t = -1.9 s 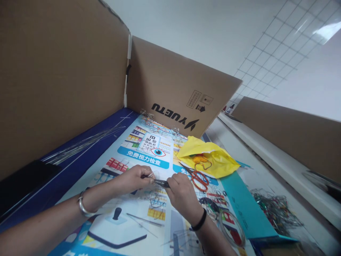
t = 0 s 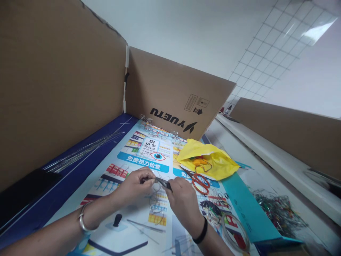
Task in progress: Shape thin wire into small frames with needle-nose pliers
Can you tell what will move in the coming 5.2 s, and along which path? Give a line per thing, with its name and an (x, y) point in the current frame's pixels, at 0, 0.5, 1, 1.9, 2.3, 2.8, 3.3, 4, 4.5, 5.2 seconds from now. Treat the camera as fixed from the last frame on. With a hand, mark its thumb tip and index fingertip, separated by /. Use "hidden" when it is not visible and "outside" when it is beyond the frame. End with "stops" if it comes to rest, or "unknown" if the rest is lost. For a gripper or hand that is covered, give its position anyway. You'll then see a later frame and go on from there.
left hand: (153, 180)/(153, 186) (156, 179)/(154, 187) (151, 183)/(154, 187) (153, 184)/(156, 183) (151, 179)/(157, 163) (150, 179)/(159, 171) (150, 178)/(159, 172) (155, 176)/(158, 181) (154, 175)/(155, 181) (154, 179)/(154, 185)

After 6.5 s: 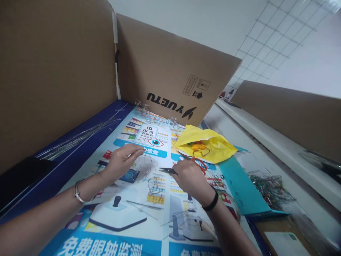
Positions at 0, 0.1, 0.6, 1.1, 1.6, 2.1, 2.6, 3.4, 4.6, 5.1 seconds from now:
needle-nose pliers with yellow handles: (171, 171) (168, 175) (166, 178) (170, 175) (174, 172) (165, 167) (166, 167) (167, 166) (160, 171) (158, 178)
thin bent wire frame: (144, 169) (144, 170) (144, 174) (145, 176) (145, 177) (145, 172) (142, 176) (144, 180) (145, 190) (144, 183)
left hand: (142, 152)/(145, 153) (142, 152)/(144, 153) (145, 157)/(148, 157) (146, 159)/(150, 160) (147, 159)/(149, 163) (146, 156)/(151, 157) (147, 153)/(147, 160) (150, 159)/(142, 168) (155, 169)/(153, 179) (149, 162)/(147, 171)
right hand: (172, 174)/(176, 175) (171, 177)/(174, 178) (172, 177)/(173, 180) (173, 178)/(175, 180) (171, 175)/(175, 178) (159, 171)/(165, 176) (160, 174)/(166, 178) (160, 172)/(162, 175) (154, 178)/(159, 183) (160, 179)/(154, 195)

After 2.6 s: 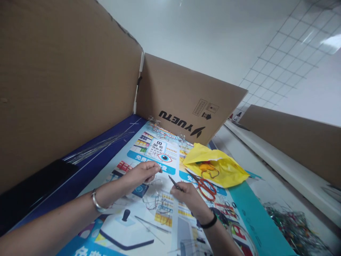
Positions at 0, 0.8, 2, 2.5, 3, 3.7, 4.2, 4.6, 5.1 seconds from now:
needle-nose pliers with yellow handles: (176, 185) (178, 183) (172, 187) (170, 195) (169, 194) (169, 195) (173, 194) (174, 193) (177, 191)
thin bent wire frame: (154, 190) (157, 195) (157, 205) (157, 198) stops
left hand: (161, 167)/(160, 175) (163, 174)/(154, 183) (167, 185)/(164, 195) (163, 177)/(159, 186) (162, 179)/(159, 187) (163, 178)/(159, 187) (164, 177)/(159, 186) (165, 175)/(160, 184) (166, 180)/(156, 188)
right hand: (170, 191)/(175, 197) (171, 189)/(172, 193) (166, 194)/(170, 201) (173, 195)/(164, 213) (172, 195)/(165, 213) (168, 199)/(170, 214) (173, 199)/(176, 201) (173, 197)/(176, 201) (176, 193)/(178, 200)

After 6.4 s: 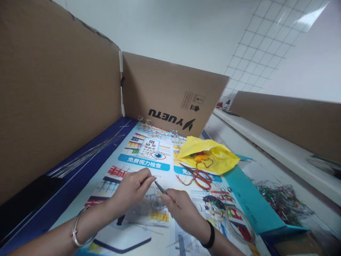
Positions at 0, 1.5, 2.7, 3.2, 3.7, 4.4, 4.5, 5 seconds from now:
needle-nose pliers with yellow handles: (163, 191) (162, 199) (170, 191) (176, 180) (169, 189) (171, 184) (169, 187) (164, 191)
thin bent wire frame: (146, 199) (143, 204) (147, 201) (151, 193) (148, 195) (149, 196) (148, 198) (148, 202)
left hand: (153, 177)/(146, 186) (154, 181)/(146, 187) (153, 179)/(149, 187) (153, 176)/(149, 180) (148, 177)/(147, 184) (149, 175)/(150, 182) (149, 177)/(151, 183) (154, 177)/(153, 184)
right hand: (162, 194)/(167, 209) (161, 203)/(168, 212) (170, 195)/(175, 197) (173, 184)/(176, 187) (167, 192)/(170, 194) (169, 188)/(169, 195) (166, 190)/(167, 199) (161, 195)/(165, 205)

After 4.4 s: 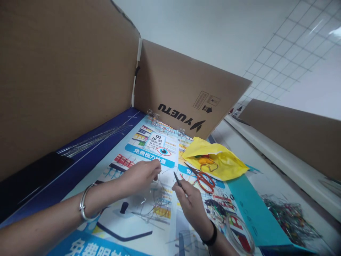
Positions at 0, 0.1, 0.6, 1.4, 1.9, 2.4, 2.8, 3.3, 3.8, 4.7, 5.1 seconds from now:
needle-nose pliers with yellow handles: (178, 182) (176, 184) (171, 187) (175, 187) (175, 187) (174, 187) (178, 187) stops
thin bent wire frame: (156, 190) (155, 192) (155, 196) (160, 196) (160, 197) (159, 196) (157, 195) (157, 200) (156, 202) stops
left hand: (158, 169)/(158, 176) (158, 171)/(158, 177) (162, 171)/(161, 179) (167, 179)/(168, 183) (165, 184)/(163, 185) (160, 184)/(161, 185) (159, 182)/(159, 183) (159, 189)/(160, 191) (161, 192)/(162, 190) (158, 187)/(160, 187) (158, 186)/(161, 188)
right hand: (176, 185)/(175, 193) (173, 187)/(173, 196) (167, 191)/(171, 201) (171, 189)/(171, 197) (170, 190)/(170, 197) (169, 190)/(170, 199) (176, 188)/(176, 194) (176, 189)/(177, 192) (176, 189)/(178, 194) (181, 188)/(183, 190) (182, 187)/(184, 188)

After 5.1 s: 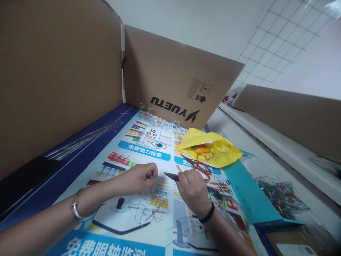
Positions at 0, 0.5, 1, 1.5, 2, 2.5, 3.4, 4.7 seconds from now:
thin bent wire frame: (149, 197) (149, 195) (147, 194) (146, 194) (144, 196) (143, 199) (148, 191) (159, 189)
left hand: (152, 180)/(155, 181) (153, 179)/(154, 179) (152, 177)/(154, 178) (152, 173)/(156, 175) (156, 181)/(157, 184) (159, 184)/(155, 190) (158, 169)/(158, 175) (161, 179)/(164, 184)
right hand: (178, 178)/(179, 179) (178, 178)/(179, 179) (178, 178)/(180, 179) (180, 176)/(182, 178) (178, 176)/(181, 179) (171, 181)/(175, 184) (169, 180)/(171, 186) (166, 185)/(167, 188)

